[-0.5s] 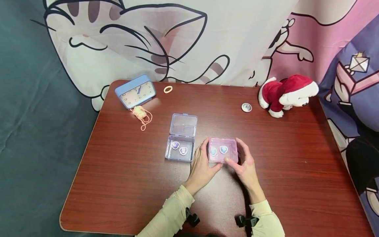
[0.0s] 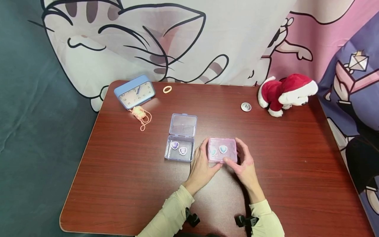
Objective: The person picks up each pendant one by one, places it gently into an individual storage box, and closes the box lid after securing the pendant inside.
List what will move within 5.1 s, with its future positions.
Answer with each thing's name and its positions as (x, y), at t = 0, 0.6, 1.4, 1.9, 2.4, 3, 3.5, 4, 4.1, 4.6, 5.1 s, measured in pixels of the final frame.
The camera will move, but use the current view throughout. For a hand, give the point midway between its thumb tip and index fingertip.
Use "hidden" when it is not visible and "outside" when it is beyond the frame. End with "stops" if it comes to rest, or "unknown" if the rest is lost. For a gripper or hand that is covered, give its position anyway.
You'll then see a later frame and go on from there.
left hand: (215, 151) (215, 151) (212, 155) (165, 140) (171, 148) (172, 149) (172, 149) (171, 150) stops
right hand: (230, 150) (230, 150) (229, 150) (230, 150) (229, 150) (229, 149) (225, 134) (196, 119) (195, 118) stops

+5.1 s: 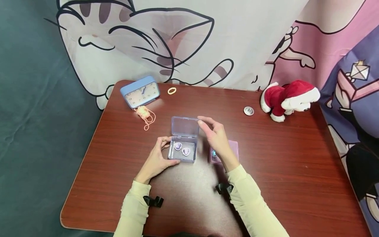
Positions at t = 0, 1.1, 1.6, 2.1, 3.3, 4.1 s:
right hand: (198, 120) (186, 141) (185, 145) (185, 147) stops

